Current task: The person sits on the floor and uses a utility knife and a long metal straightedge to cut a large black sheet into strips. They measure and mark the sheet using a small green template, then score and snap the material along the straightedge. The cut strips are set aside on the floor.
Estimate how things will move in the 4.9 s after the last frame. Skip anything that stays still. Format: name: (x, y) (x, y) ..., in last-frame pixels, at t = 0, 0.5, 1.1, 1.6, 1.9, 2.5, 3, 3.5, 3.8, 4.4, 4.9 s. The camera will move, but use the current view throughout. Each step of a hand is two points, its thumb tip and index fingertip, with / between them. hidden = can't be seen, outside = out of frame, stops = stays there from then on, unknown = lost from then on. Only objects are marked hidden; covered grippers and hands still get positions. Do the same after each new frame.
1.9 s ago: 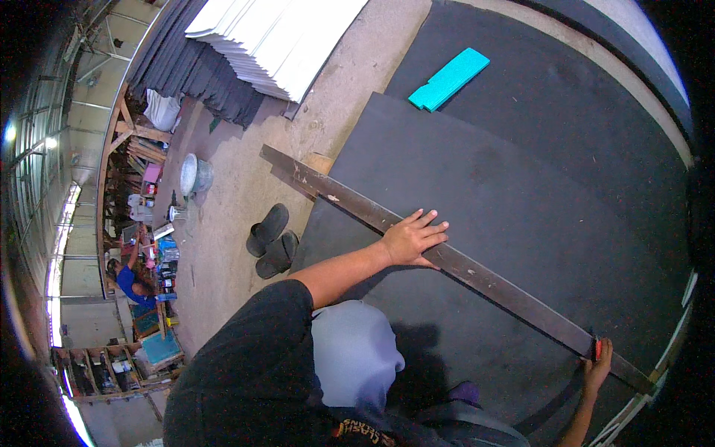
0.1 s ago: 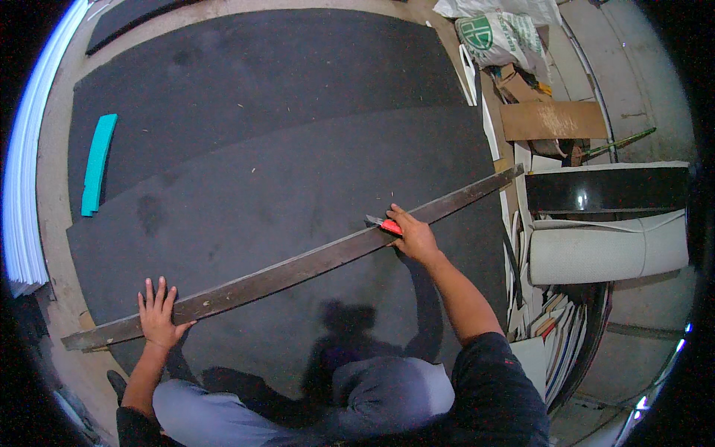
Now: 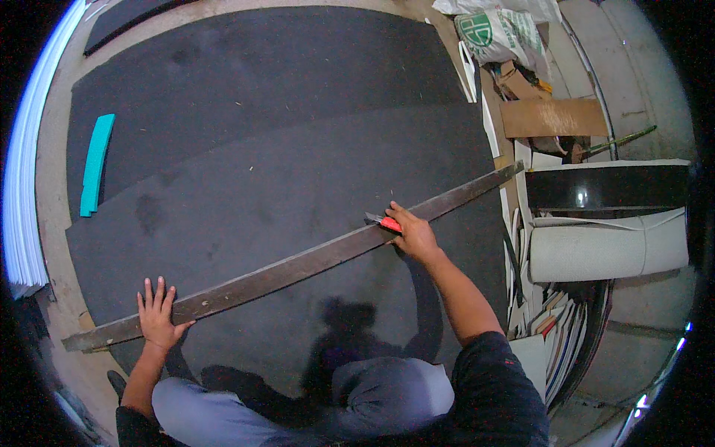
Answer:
long metal straightedge: (307, 264) (300, 261) (311, 278) stops
red utility knife: (388, 223) (387, 221) (396, 218) (400, 227) (400, 220) (395, 215) (225, 254) (227, 245) (236, 242) (119, 304) (108, 316)
left hand: (188, 325)/(170, 287) (192, 318)/(167, 282) (181, 282)/(156, 270) (183, 287)/(158, 272) (183, 283)/(158, 270) (189, 286)/(164, 272) (192, 271)/(171, 259) (91, 318)/(102, 345) (88, 325)/(111, 335) (91, 327)/(110, 344) (90, 327)/(109, 342)
right hand: (393, 241)/(390, 211) (383, 234)/(389, 209) (382, 235)/(417, 209) (382, 239)/(417, 212) (383, 235)/(418, 209) (380, 229)/(408, 207) (236, 259)/(229, 235) (234, 253)/(229, 229) (241, 247)/(238, 227) (132, 307)/(116, 296) (118, 317)/(107, 311)

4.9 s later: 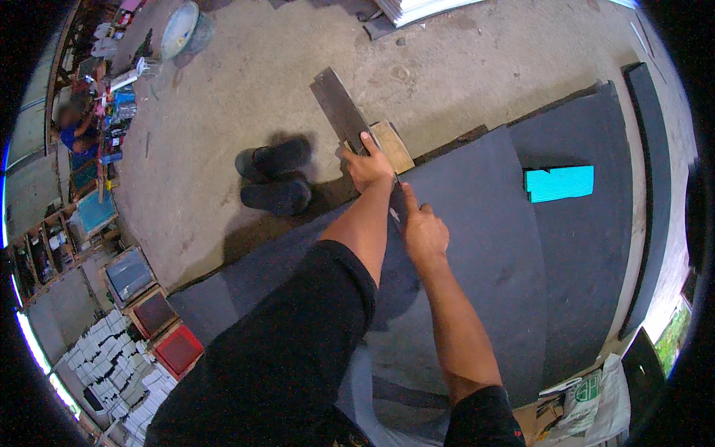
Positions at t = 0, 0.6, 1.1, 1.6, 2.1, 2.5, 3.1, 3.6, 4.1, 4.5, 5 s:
red utility knife: (404, 190) (396, 185) (430, 255) (458, 324) (474, 364) (482, 380) (480, 373) (476, 366) (475, 367) (475, 367) (485, 391)
left hand: (364, 131)/(343, 146) (358, 129)/(340, 148) (345, 119)/(336, 141) (336, 104)/(334, 116) (325, 81)/(328, 86) (340, 75)/(338, 77) (476, 310)/(480, 291) (470, 300)/(477, 282) (470, 304)/(478, 285) (471, 302)/(479, 284) (467, 293)/(476, 278)
right hand: (413, 216)/(408, 186) (405, 210)/(404, 187) (431, 272)/(430, 244) (457, 339)/(458, 312) (472, 380)/(473, 359) (479, 390)/(480, 374) (474, 380)/(475, 366) (471, 372)/(473, 363) (470, 373)/(474, 361) (471, 376)/(474, 363) (481, 397)/(484, 385)

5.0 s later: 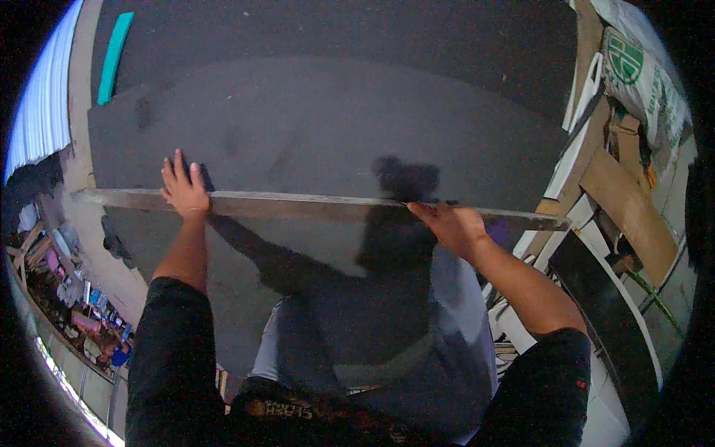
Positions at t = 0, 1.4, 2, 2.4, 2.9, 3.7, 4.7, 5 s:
long metal straightedge: (307, 208) (307, 208) (307, 208) (286, 190) (277, 178) (202, 253) (147, 259) (147, 259)
red utility knife: (427, 207) (576, 211) (353, 185) (337, 212) (336, 219) (159, 305) (122, 189) (117, 185)
large black sheet: (313, 232) (313, 232) (313, 232) (313, 232) (313, 232) (313, 232) (313, 232) (173, 203)
left hand: (193, 165)/(177, 151) (186, 169)/(171, 154) (211, 160)/(189, 145) (216, 164)/(192, 149) (229, 187)/(204, 165) (154, 270)/(147, 254) (119, 185)/(111, 185) (112, 180)/(111, 181)
right hand: (437, 221)/(410, 202) (574, 215)/(581, 196) (358, 197)/(367, 186) (341, 224)/(348, 196) (344, 226)/(345, 205) (176, 316)/(169, 307) (128, 194)/(128, 184) (124, 191)/(121, 182)

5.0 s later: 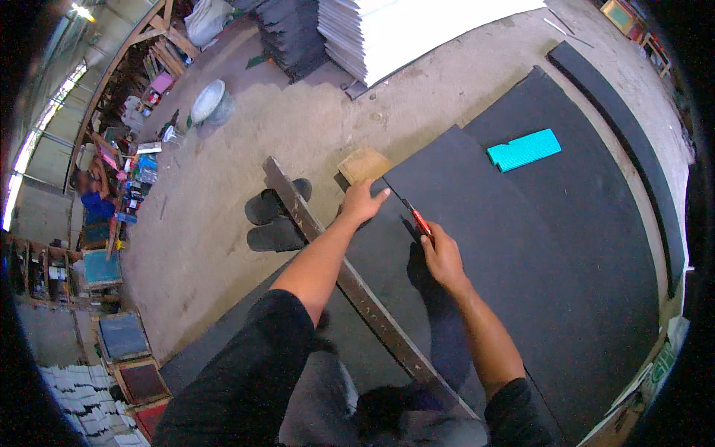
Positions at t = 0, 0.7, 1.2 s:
red utility knife: (420, 220) (389, 189) (387, 191)
left hand: (384, 190)/(369, 182) (366, 181)/(362, 182) (365, 181)/(362, 183)
right hand: (423, 237)/(425, 224) (402, 212)/(401, 189) (401, 212)/(399, 189)

